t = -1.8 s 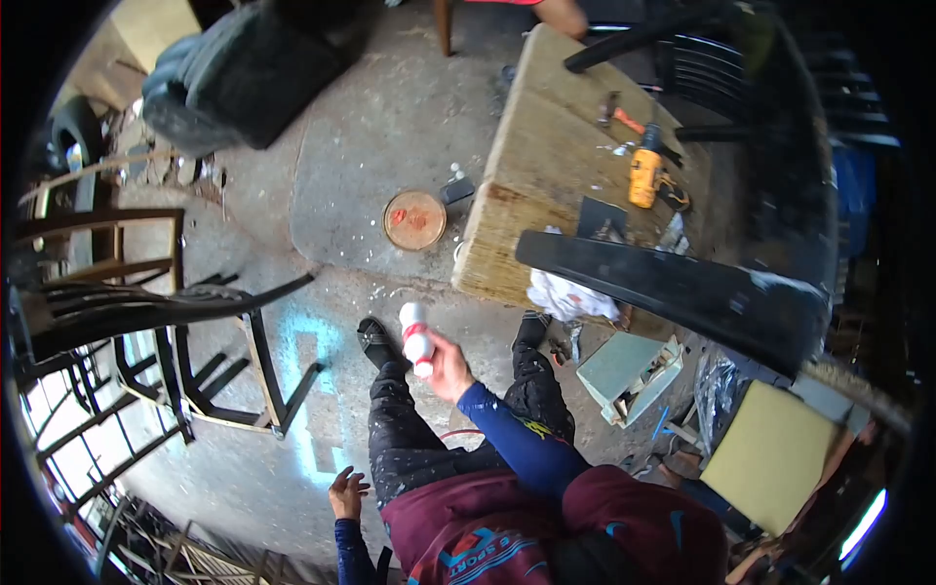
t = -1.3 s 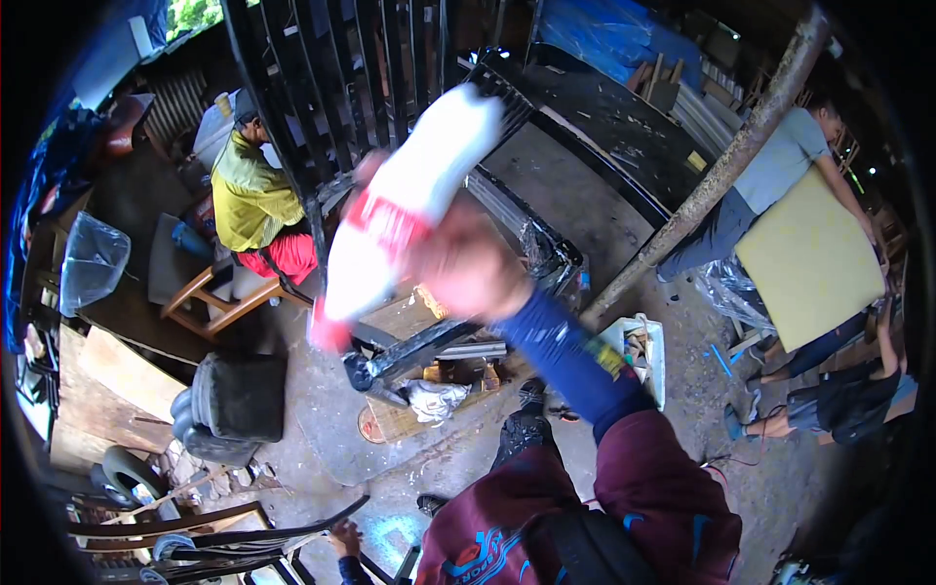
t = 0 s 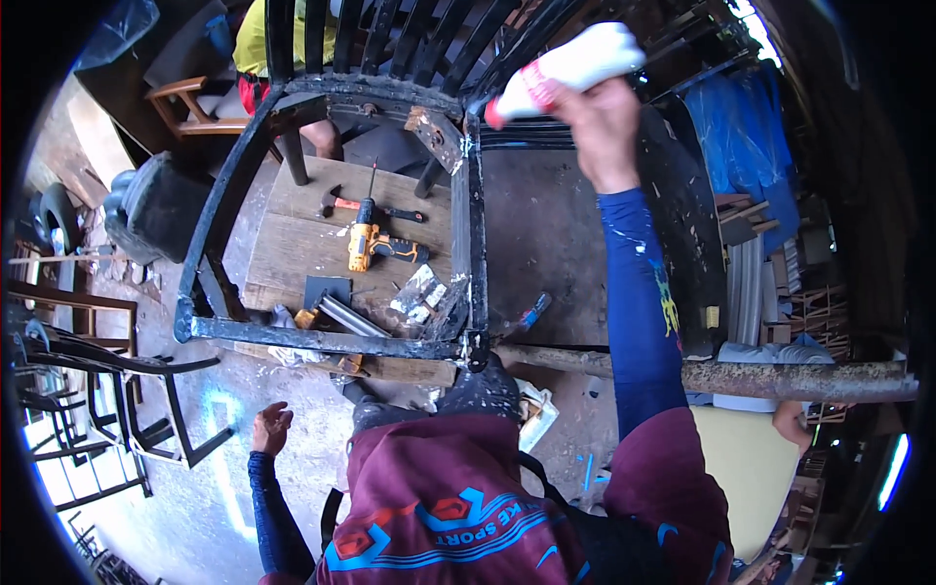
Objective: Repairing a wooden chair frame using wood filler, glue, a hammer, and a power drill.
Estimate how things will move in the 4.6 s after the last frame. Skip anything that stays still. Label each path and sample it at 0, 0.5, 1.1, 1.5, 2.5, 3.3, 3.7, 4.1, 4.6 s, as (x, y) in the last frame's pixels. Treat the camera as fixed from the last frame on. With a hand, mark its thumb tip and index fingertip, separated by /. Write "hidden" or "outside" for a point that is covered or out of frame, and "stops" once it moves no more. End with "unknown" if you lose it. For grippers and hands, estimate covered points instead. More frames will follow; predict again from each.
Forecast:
white glue bottle with red label: (566, 73) (526, 88) (535, 93) (522, 91) (509, 85) (493, 92) (587, 132) (494, 231) (436, 222)
left hand: (286, 412)/(283, 405) (329, 413)/(325, 406) (299, 411)/(296, 404) (318, 421)/(314, 413) (312, 415)/(310, 409) (314, 416)/(311, 410) (312, 419)/(308, 414) (311, 427)/(309, 419) unknown
right hand: (556, 76)/(567, 60) (535, 88)/(545, 69) (529, 89)/(544, 76) (518, 89)/(535, 75) (507, 89)/(523, 72) (494, 107)/(515, 76) (614, 132)/(600, 125) (492, 243)/(484, 250) (452, 231)/(452, 235)

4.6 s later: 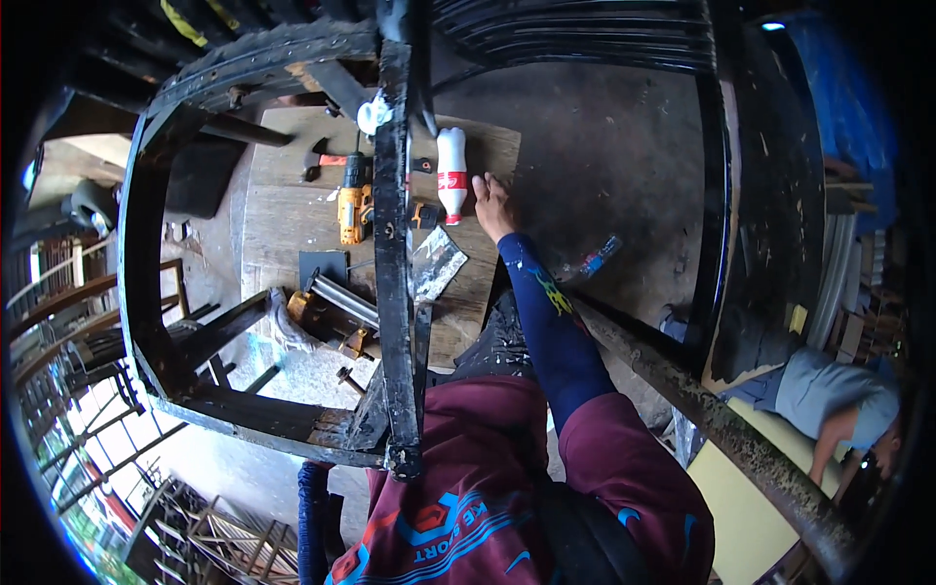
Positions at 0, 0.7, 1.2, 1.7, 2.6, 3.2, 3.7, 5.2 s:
flat rectangular metal scraper: (436, 263) (489, 246) (362, 102) (348, 72) (341, 116) (262, 208) hidden (267, 199)
right hand: (478, 176)/(483, 176) (510, 243)/(516, 231) (445, 68)/(397, 77) (454, 66)/(408, 85) (464, 76)/(421, 88) (369, 94)/(348, 95) (403, 140)/(412, 120) (476, 60)/(417, 75)

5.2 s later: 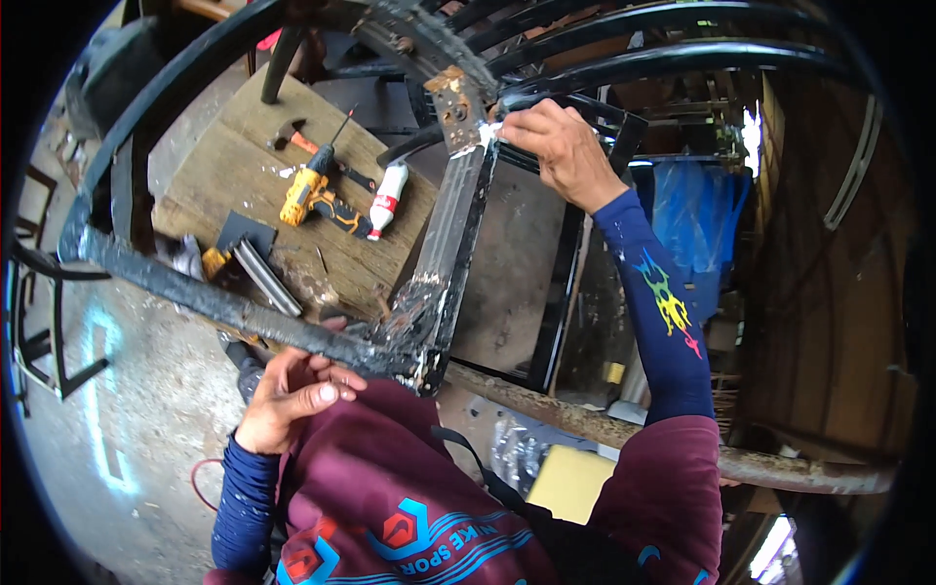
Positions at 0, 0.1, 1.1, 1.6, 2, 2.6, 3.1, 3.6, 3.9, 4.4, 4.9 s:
white glue bottle with red label: (388, 197) (388, 197) (388, 197) (388, 197) (388, 197) (388, 197) (429, 196) (673, 103) (620, 71) (604, 65) (591, 52)
flat rectangular metal scraper: (497, 132) (539, 132) (542, 180) (634, 155) (593, 166) (355, 267) (341, 272) stops
left hand: (336, 391)/(340, 327) (335, 392)/(332, 326) (435, 185)/(408, 172) (449, 196)/(410, 171) (463, 203)/(420, 165) unknown
right hand: (544, 140)/(514, 128) (541, 144)/(513, 129) (484, 188)/(497, 170) (497, 137)/(483, 135) (525, 183)/(516, 162) (357, 249)/(365, 250) (425, 191)/(414, 190) (611, 102)/(632, 86) (600, 71)/(619, 64) (589, 62)/(616, 60) (561, 62)/(602, 53)

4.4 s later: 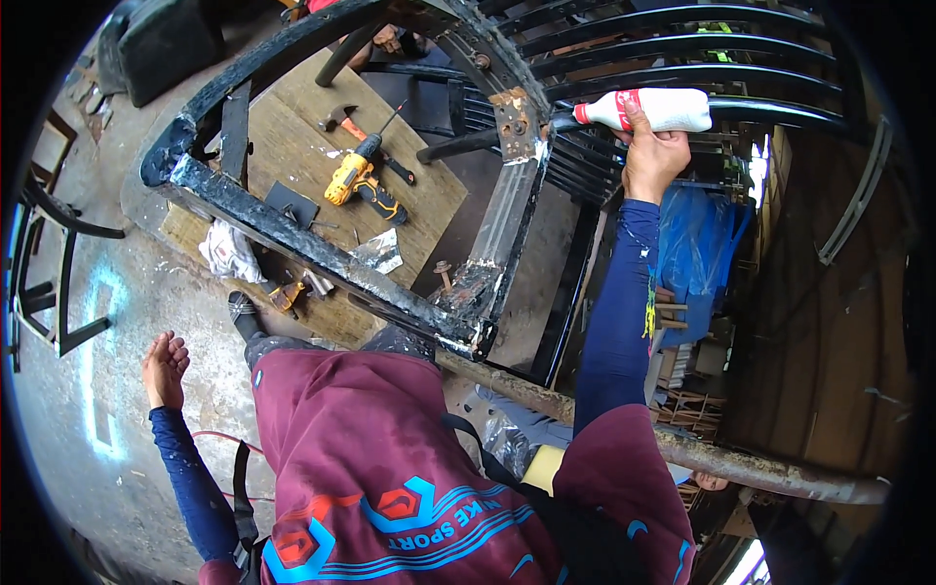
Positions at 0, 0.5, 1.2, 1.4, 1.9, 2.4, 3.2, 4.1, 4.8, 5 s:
white glue bottle with red label: (643, 111) (636, 101) (614, 88) (619, 94) (614, 99) (615, 119) (552, 169) (540, 176) (455, 197) (426, 203)
left hand: (162, 333)/(169, 332) (160, 326)/(167, 325) (149, 317)/(157, 316) (145, 317)/(154, 316) (103, 305)/(111, 298) (92, 302)/(99, 290) (173, 146)/(183, 113) (543, 174)/(529, 97) (553, 157)/(531, 114) (550, 159)/(529, 117)
right hand: (628, 102)/(649, 102) (606, 99)/(639, 96) (570, 99)/(613, 87) (573, 101)/(616, 92) (573, 108)/(618, 93) (571, 117)/(620, 112) (561, 178)/(537, 161) (527, 191)/(513, 165) (455, 206)/(440, 191) (429, 210)/(413, 197)

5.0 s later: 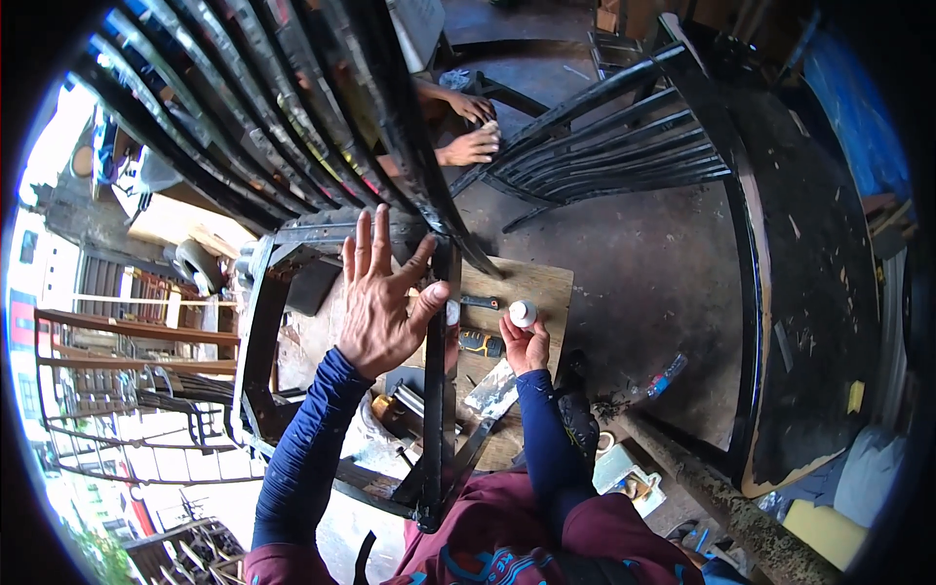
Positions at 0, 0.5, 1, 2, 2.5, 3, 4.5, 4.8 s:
flat rectangular metal scraper: (493, 392) (493, 392) (493, 392) (493, 392) (492, 388) (563, 386) (462, 544) (435, 520)
crumpled white rag: (371, 424) (371, 424) (371, 424) (367, 409) (401, 445) (255, 458) (392, 431) (392, 431)
left hand: (445, 287)/(426, 241) (279, 400)/(261, 347) (211, 412)/(204, 378) (386, 435)/(389, 412) (389, 457)/(387, 453) (213, 490)/(200, 464) (463, 490)/(468, 482) (521, 462)/(512, 466)
right hand: (544, 313)/(523, 308) (554, 311)/(542, 307) (553, 332)/(545, 344) (559, 422)/(560, 412) (505, 395)/(540, 364) (594, 375)/(592, 377) (463, 541)/(468, 541) (442, 516)/(439, 521)

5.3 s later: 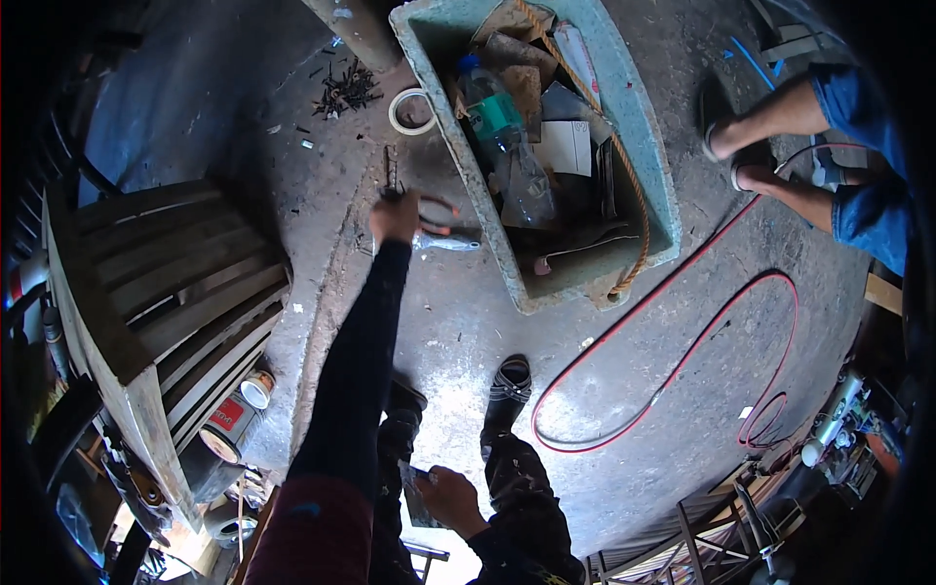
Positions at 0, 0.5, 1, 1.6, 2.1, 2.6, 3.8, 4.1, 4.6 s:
flat rectangular metal scraper: (420, 496) (429, 516) (452, 568) hidden hidden hidden hidden hidden hidden
orange-handled pliers: (421, 212) (425, 172) stops
wide putty knife with gray handle: (431, 241) (384, 238) (249, 512) hidden hidden hidden hidden hidden hidden
left hand: (423, 191)/(423, 213) (429, 227)/(415, 241) (241, 512)/(278, 514) unknown
right hand: (420, 480)/(435, 484) (423, 483)/(438, 482) (449, 541)/(439, 510) unknown

